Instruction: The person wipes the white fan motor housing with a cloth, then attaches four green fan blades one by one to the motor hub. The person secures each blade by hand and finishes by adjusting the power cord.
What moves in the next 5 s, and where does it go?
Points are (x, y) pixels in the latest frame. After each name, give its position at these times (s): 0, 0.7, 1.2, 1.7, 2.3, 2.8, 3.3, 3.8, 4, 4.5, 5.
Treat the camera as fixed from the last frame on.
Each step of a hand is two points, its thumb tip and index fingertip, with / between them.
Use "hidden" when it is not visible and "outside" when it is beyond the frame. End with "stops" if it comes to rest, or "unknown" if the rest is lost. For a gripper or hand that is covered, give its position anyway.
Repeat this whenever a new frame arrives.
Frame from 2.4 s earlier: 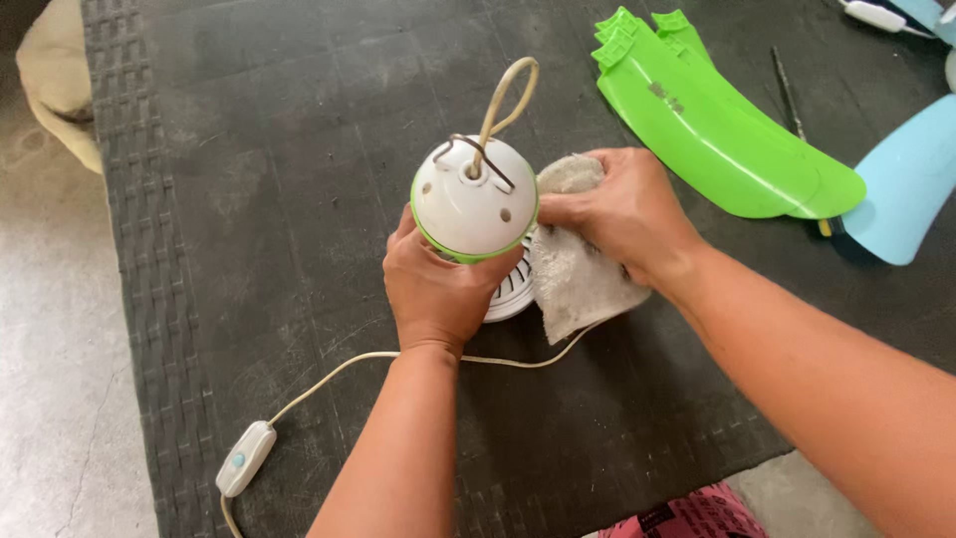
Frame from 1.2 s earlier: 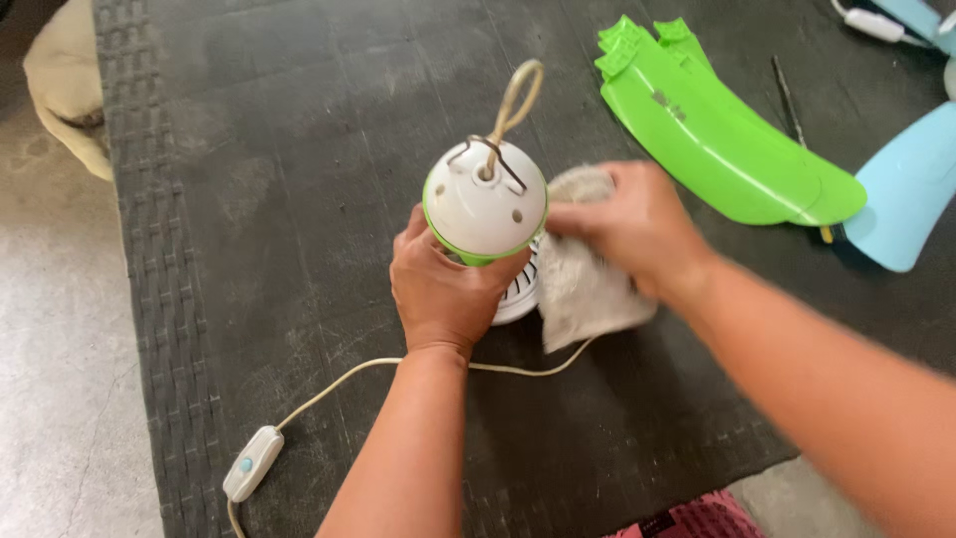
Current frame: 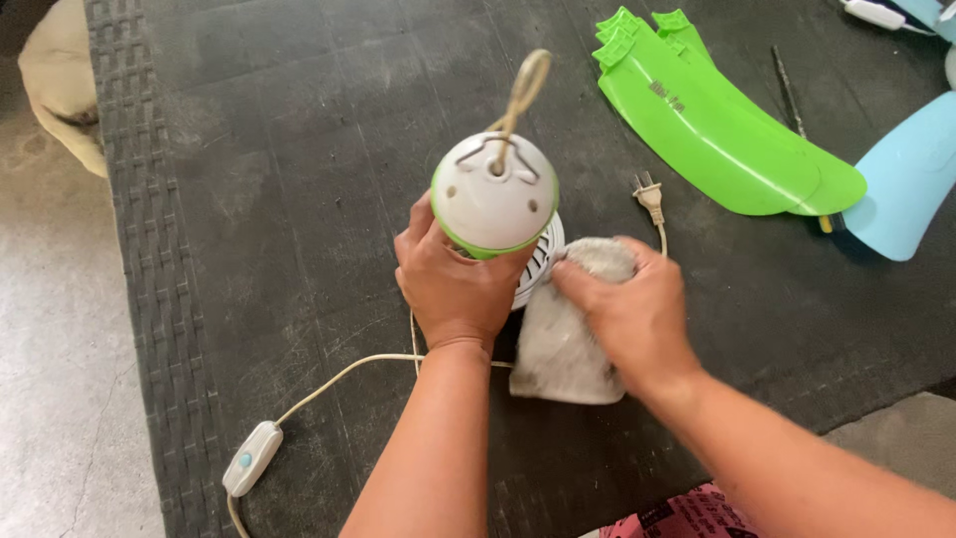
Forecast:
white and green fan motor housing with cord: (496, 232) (494, 232) (493, 233) (497, 229) (514, 227) (518, 227) (521, 229) (521, 231) (515, 231) (500, 233) (504, 236)
gray cleaning cloth: (569, 326) (566, 323) (558, 324) (610, 267) (596, 307) (593, 307) (596, 323) (577, 351) (563, 358) (559, 364) (572, 344)
left hand: (539, 232)/(487, 201) (533, 228)/(479, 190) (533, 227)/(483, 193) (531, 228)/(474, 191) (549, 227)/(468, 174) (551, 228)/(472, 179) (550, 233)/(478, 179) (544, 231)/(474, 180) (542, 229)/(469, 190) (534, 228)/(475, 201) (532, 227)/(468, 190)
right hand: (558, 266)/(565, 264) (559, 256)/(562, 255) (558, 259)/(566, 257) (607, 201)/(607, 192) (574, 254)/(575, 248) (579, 251)/(578, 250) (571, 266)/(567, 273) (563, 286)/(554, 287) (554, 287)/(549, 286) (545, 296)/(543, 290) (559, 273)/(560, 270)

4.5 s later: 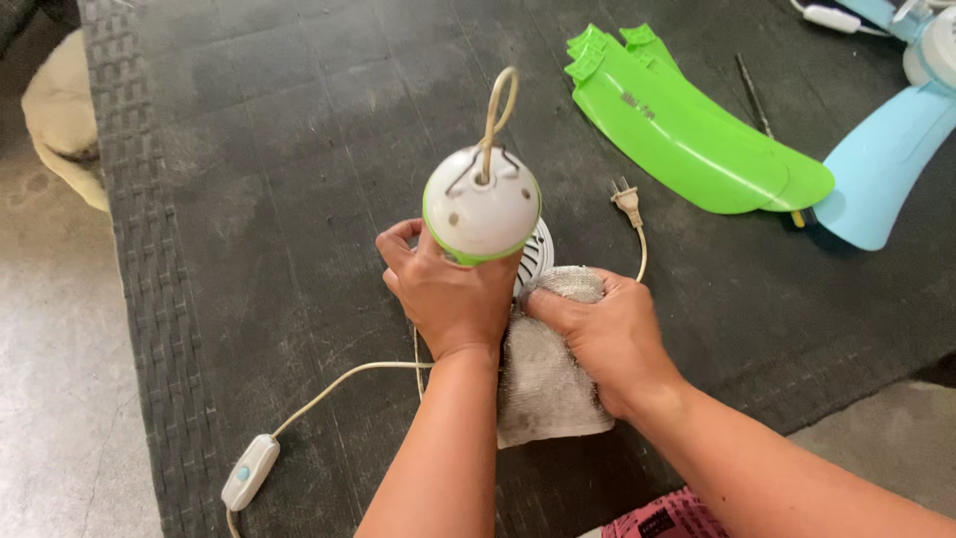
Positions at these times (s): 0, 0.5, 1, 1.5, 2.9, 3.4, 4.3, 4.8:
white and green fan motor housing with cord: (485, 239) (489, 242) (496, 235) (488, 225) (432, 246) (476, 267) (482, 305) (527, 294)
gray cleaning cloth: (548, 363) (560, 343) (584, 260) (554, 299) (515, 246) (556, 210) (458, 228) (516, 151)
left hand: (518, 233)/(460, 209) (516, 232)/(453, 200) (517, 247)/(429, 203) (523, 226)/(486, 194) (488, 241)/(500, 242) (445, 226)/(492, 214) (446, 238)/(503, 210) (512, 244)/(528, 271)
right hand: (531, 297)/(529, 293) (544, 275)/(545, 272) (546, 189)/(536, 194) (548, 247)/(567, 241) (500, 284)/(480, 255) (575, 168)/(533, 174) (444, 204)/(456, 165) (520, 153)/(510, 55)

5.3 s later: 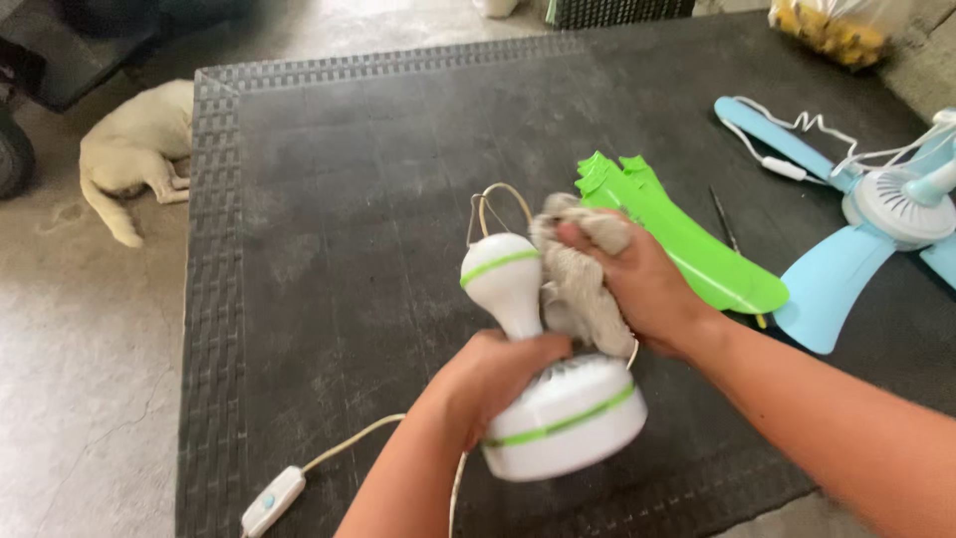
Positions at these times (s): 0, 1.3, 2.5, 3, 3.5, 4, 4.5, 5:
white and green fan motor housing with cord: (545, 381) (497, 337) (465, 329) (465, 329) (511, 334) (521, 299) (482, 321) (475, 325)
gray cleaning cloth: (580, 276) (636, 176) (646, 287) (668, 320) (605, 260) (569, 251) stops
left hand: (567, 348)/(565, 364) (512, 359)/(498, 274) (436, 220)/(461, 207) (485, 208)/(436, 144) (521, 224)/(519, 266) (505, 182)/(484, 222) (386, 290)/(417, 253) (443, 357)/(492, 374)
right hand: (562, 224)/(554, 219) (649, 139)/(617, 145) (647, 245)/(624, 272) (646, 280)/(677, 247) (599, 228)/(616, 202) (583, 249)/(594, 182) (584, 347)/(568, 302) (575, 363)/(556, 346)

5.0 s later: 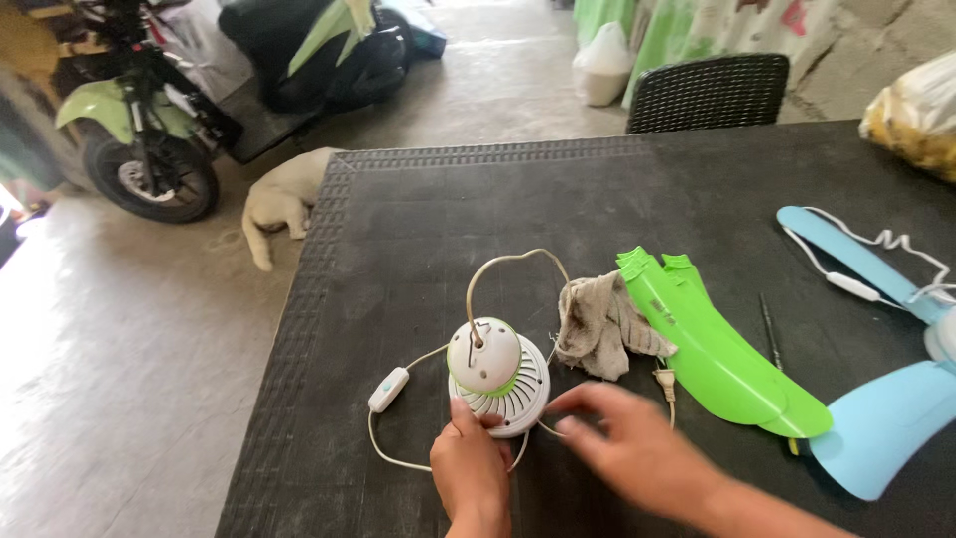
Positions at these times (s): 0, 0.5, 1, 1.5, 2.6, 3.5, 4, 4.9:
gray cleaning cloth: (605, 323) (605, 323) (605, 323) (605, 323) (636, 316) (732, 486) (710, 455) outside
green fan blade: (705, 359) (692, 360) (690, 367) (707, 361) (659, 445) (659, 455) (656, 463) (698, 426)
left hand: (458, 403)/(500, 428) (463, 442)/(479, 462) (468, 450)/(482, 468) (541, 448)/(551, 464) (612, 403)/(613, 395) (609, 409)/(607, 402) (614, 411)/(609, 404) (526, 464)/(493, 482)
right hand: (566, 430)/(556, 412) (677, 417)/(719, 342) (692, 401)/(729, 349) (710, 398)/(737, 343) (640, 344)/(669, 285) outside/(718, 508) (718, 487)/(687, 429) (645, 355)/(638, 354)

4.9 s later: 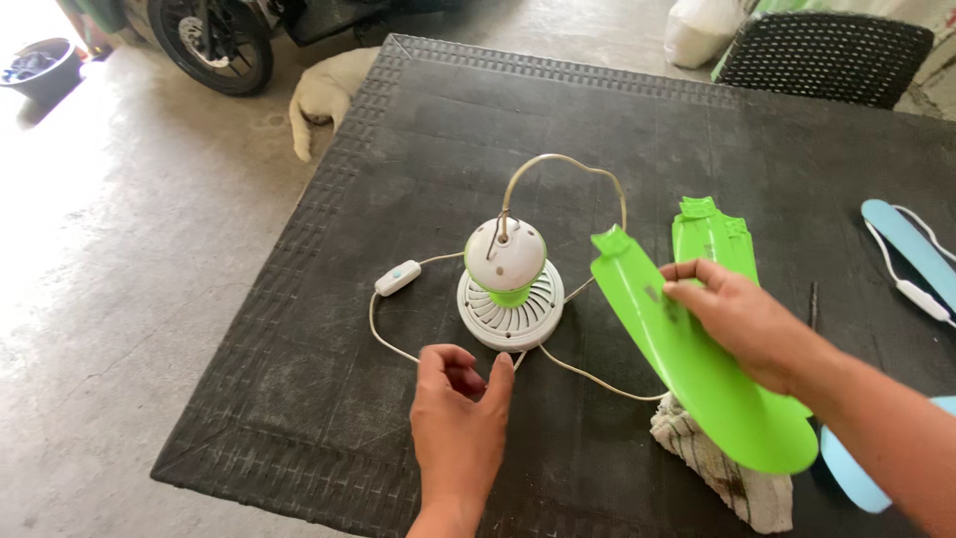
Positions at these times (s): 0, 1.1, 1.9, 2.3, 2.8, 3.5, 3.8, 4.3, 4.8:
white and green fan motor housing with cord: (508, 284) (521, 269) (497, 268) (495, 274) (500, 275) (502, 279) stops
green fan blade: (699, 363) (701, 399) (723, 424) (716, 417) (717, 425) (735, 420) (741, 413) (741, 415) (740, 407)
left hand: (508, 358)/(471, 369) (547, 261)/(505, 243) (499, 211)/(497, 249) (501, 223)/(500, 253) (504, 235)/(495, 250) (511, 243)/(500, 255) stops
right hand: (663, 286)/(656, 289) (644, 320)/(633, 285) (632, 323)/(627, 321) (593, 303)/(599, 333) (591, 309)/(587, 341) (577, 298)/(582, 338) (577, 298)/(586, 334) (572, 302)/(583, 337) (576, 306)/(580, 339)

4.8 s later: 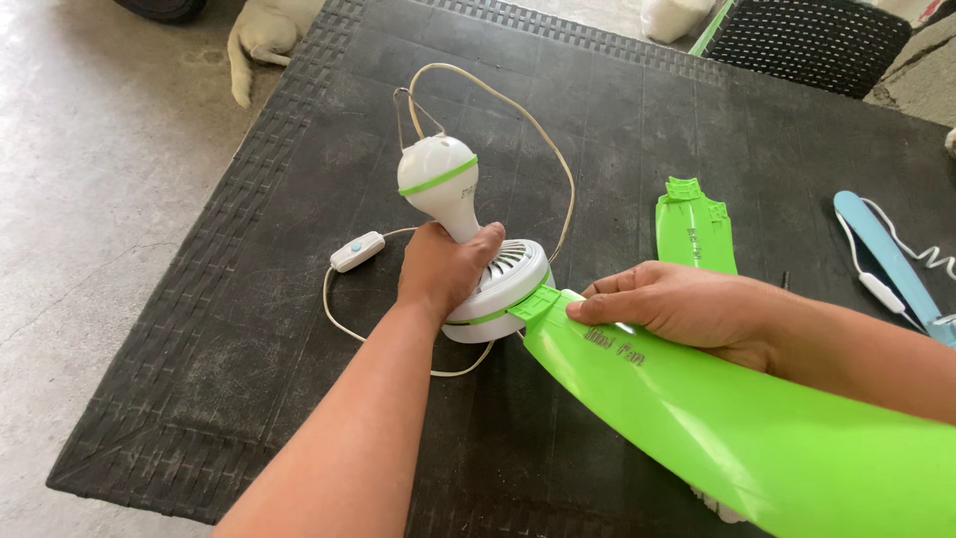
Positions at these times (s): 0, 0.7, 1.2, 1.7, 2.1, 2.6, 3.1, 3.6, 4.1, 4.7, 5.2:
white and green fan motor housing with cord: (484, 266) (488, 266) (490, 264) (496, 269) (500, 278) (487, 266) (477, 263) (483, 266) (485, 269) stops
green fan blade: (732, 418) (730, 422) (724, 441) (689, 456) (686, 461) (678, 454) (659, 446) (655, 452) (643, 455) (646, 456) (617, 453)
left hand: (499, 230)/(480, 240) (505, 237)/(483, 244) (526, 252)/(493, 271) (536, 260)/(489, 268) (562, 278)/(500, 261) (547, 263)/(491, 255) (530, 261)/(484, 255) (535, 267)/(481, 268) (536, 272)/(467, 270) (533, 274)/(465, 278) (530, 277)/(486, 241)
right hand: (564, 305)/(564, 338) (563, 306)/(561, 334) (560, 320)/(567, 352) (560, 333)/(558, 360) (556, 341)/(556, 368) (548, 327)/(555, 350) (531, 321)/(538, 351) (531, 337)/(534, 349) (526, 347)/(530, 359) (527, 346)/(530, 355) (523, 354)/(518, 356)

